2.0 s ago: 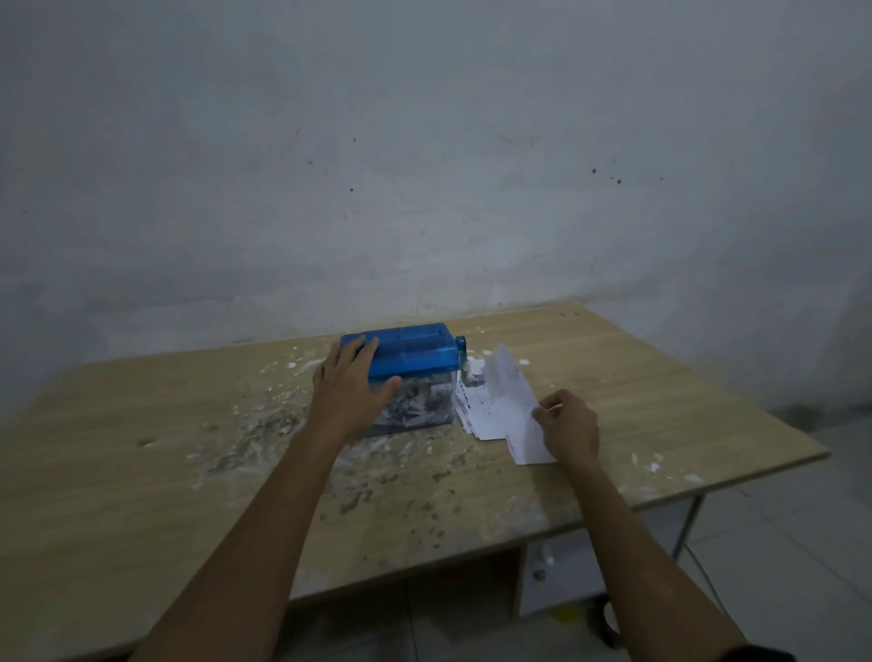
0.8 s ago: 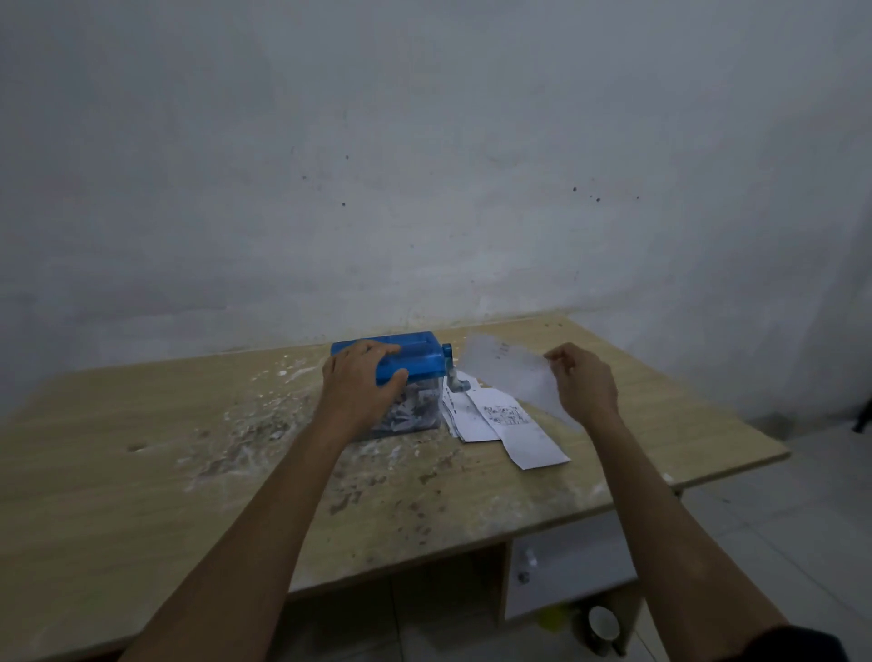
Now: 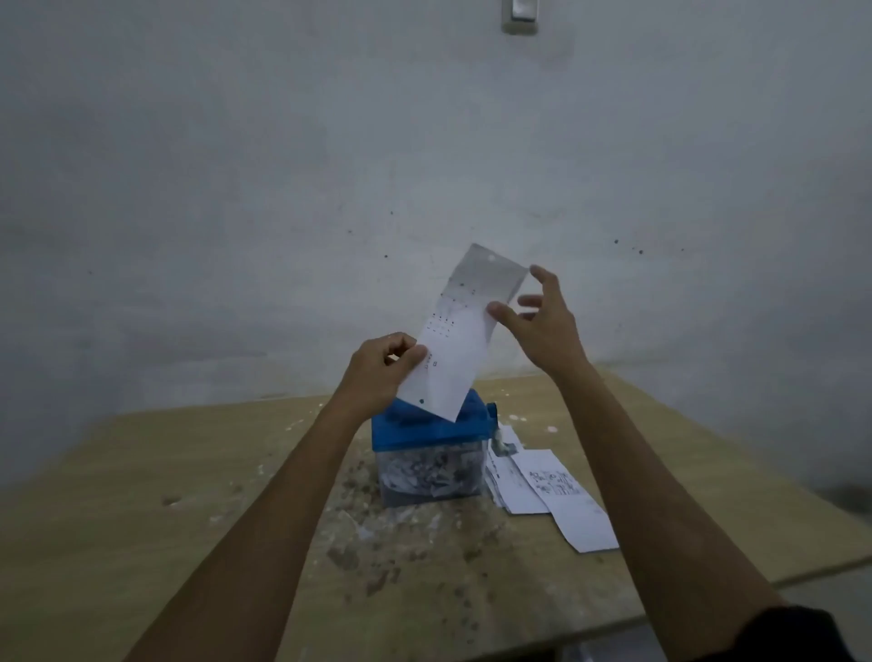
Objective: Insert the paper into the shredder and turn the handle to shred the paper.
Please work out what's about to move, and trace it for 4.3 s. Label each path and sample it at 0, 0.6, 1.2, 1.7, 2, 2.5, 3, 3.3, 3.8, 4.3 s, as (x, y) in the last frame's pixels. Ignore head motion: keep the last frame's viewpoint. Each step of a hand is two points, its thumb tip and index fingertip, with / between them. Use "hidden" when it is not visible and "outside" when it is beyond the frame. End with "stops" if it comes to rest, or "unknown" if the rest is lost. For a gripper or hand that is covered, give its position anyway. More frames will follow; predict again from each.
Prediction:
white paper strip with small printed marks: (461, 330) (434, 338) (436, 338) (426, 346) (422, 351) (430, 384) stops
left hand: (423, 345)/(420, 365) (413, 358)/(416, 367) (411, 364)/(416, 372) (405, 375)/(407, 385) (404, 381)/(405, 391) (404, 382)/(398, 385) (413, 385)/(401, 387) (418, 389)/(404, 384) (421, 398)/(406, 380) (439, 406)/(406, 380)
right hand: (492, 302)/(527, 270) (459, 312)/(454, 335) (462, 317)/(459, 341) (452, 329)/(446, 341) (454, 355)/(448, 356) (508, 428)/(503, 450) (518, 381)/(515, 423) (511, 354)/(503, 384) (493, 344)/(483, 377) (482, 394)/(485, 399)

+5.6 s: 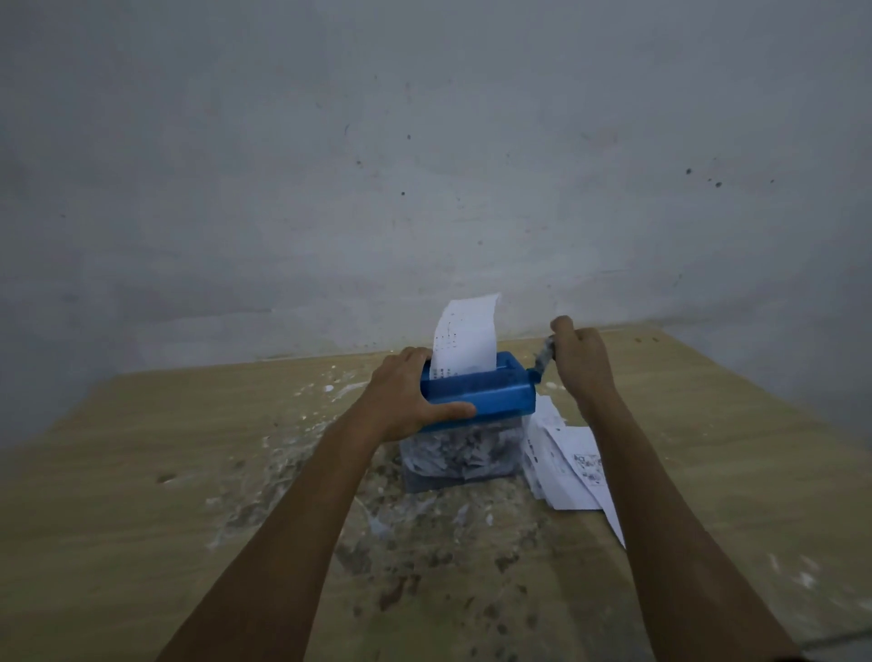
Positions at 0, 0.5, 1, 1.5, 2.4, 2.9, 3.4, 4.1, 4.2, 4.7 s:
white paper strip with small printed marks: (465, 336) (460, 339) (463, 351) (462, 344) (466, 335) (475, 337) (478, 341) (477, 342) (477, 343) (482, 349)
right hand: (557, 322)/(550, 355) (527, 326)/(527, 356) (534, 408)/(536, 413) (565, 402)/(564, 425) (539, 312)/(533, 341) (532, 397)/(531, 404) (557, 416)/(559, 437) (569, 347)/(570, 374) (569, 335)/(566, 365) (538, 320)/(532, 351)

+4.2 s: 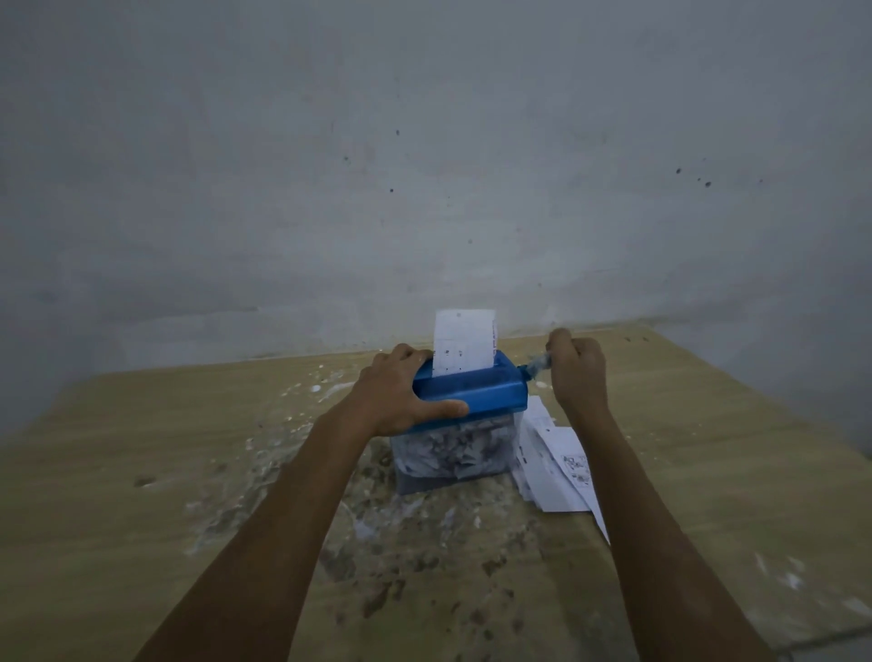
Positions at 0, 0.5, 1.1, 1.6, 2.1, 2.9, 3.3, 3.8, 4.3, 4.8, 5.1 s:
white paper strip with small printed marks: (465, 341) (470, 347) (473, 355) (472, 355) (473, 358) (473, 364) (473, 367) hidden hidden hidden hidden
right hand: (557, 333)/(554, 364) (526, 317)/(520, 349) (529, 403)/(527, 417) (521, 432)/(526, 421) (563, 361)/(555, 404) (522, 310)/(527, 343) (512, 383)/(515, 395) (549, 405)/(547, 431) (555, 315)/(543, 350) (516, 384)/(519, 396) (541, 410)/(541, 414)

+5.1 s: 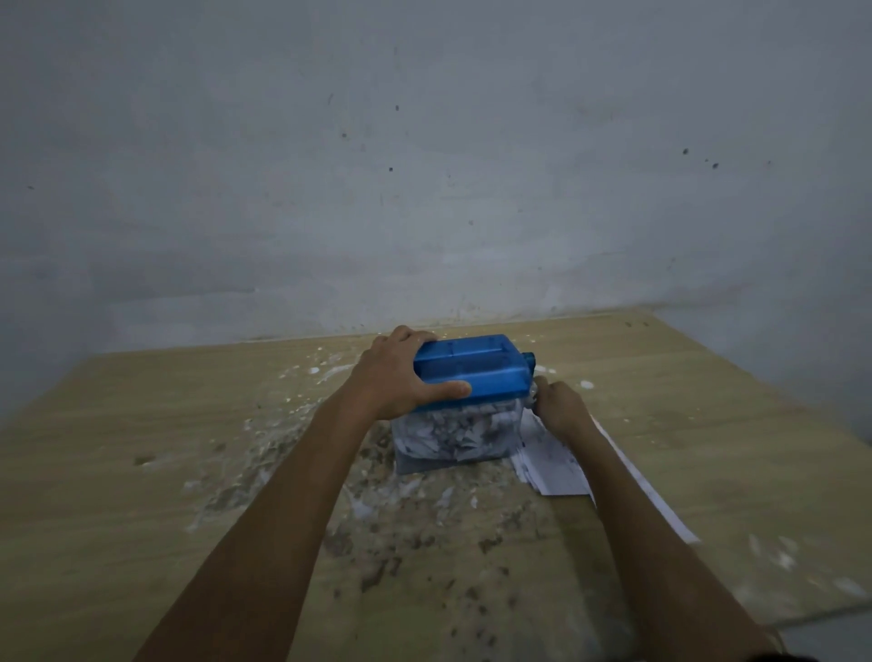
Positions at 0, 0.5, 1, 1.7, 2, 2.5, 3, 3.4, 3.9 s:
white paper strip with handwritten grid: (629, 472) (629, 472) (629, 496) (623, 485) (594, 429) (465, 277) (416, 248) (409, 271) (400, 278)
blue hand-crank paper shredder with clear bin: (462, 403) (458, 402) (440, 406) (426, 412) stops
left hand: (471, 385)/(437, 338) (473, 390)/(431, 337) (464, 398)/(420, 342) (444, 399)/(409, 343) (455, 372)/(428, 339) (413, 291)/(419, 303) (395, 285)/(399, 292) (391, 299)/(392, 307) (387, 303)/(389, 315)
right hand: (538, 395)/(539, 398) (574, 433)/(605, 432) (575, 457)/(619, 442) (609, 427)/(605, 440) (591, 360)/(579, 368) (497, 224)/(485, 237) (465, 215)/(453, 233) (452, 234)/(444, 247) (455, 264)/(441, 281)

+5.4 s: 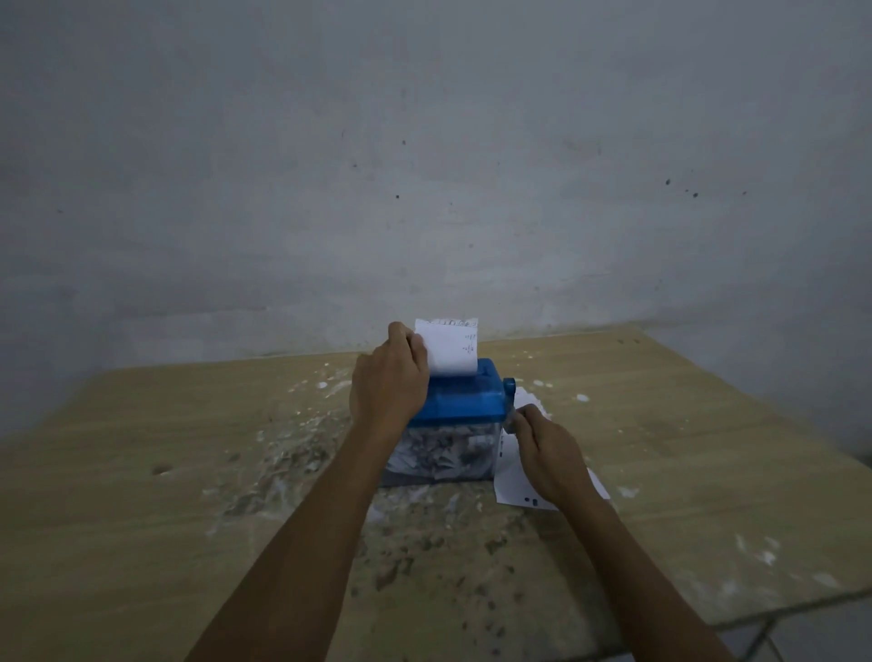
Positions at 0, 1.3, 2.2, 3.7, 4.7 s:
left hand: (412, 333)/(406, 349) (424, 340)/(408, 358) (439, 352)/(410, 362) (462, 393)/(422, 346) (462, 398)/(420, 365)
right hand: (516, 415)/(513, 431) (526, 368)/(546, 422) (531, 379)/(546, 435) (513, 335)/(510, 364) (537, 376)/(535, 404)

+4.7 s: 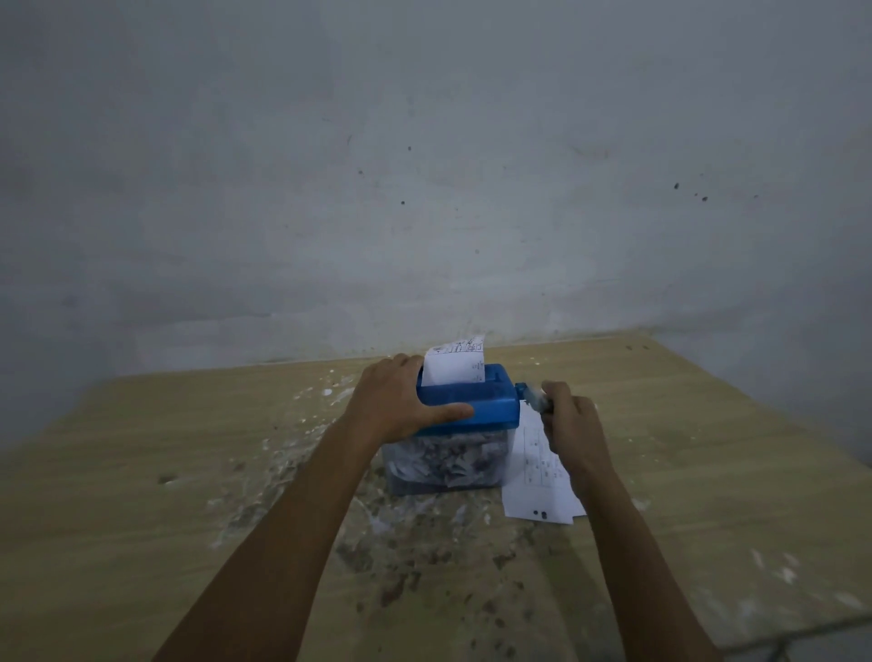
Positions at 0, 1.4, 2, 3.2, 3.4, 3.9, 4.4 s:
white paper strip with handwritten grid: (454, 359) (451, 338) (451, 341) (456, 350) (455, 351) (454, 355) (453, 359)
right hand: (545, 386)/(543, 415) (528, 425)/(525, 426) (550, 371)/(541, 397) (531, 424)/(529, 428) (541, 436)/(541, 439) (554, 366)/(551, 401) (531, 328)/(515, 357)

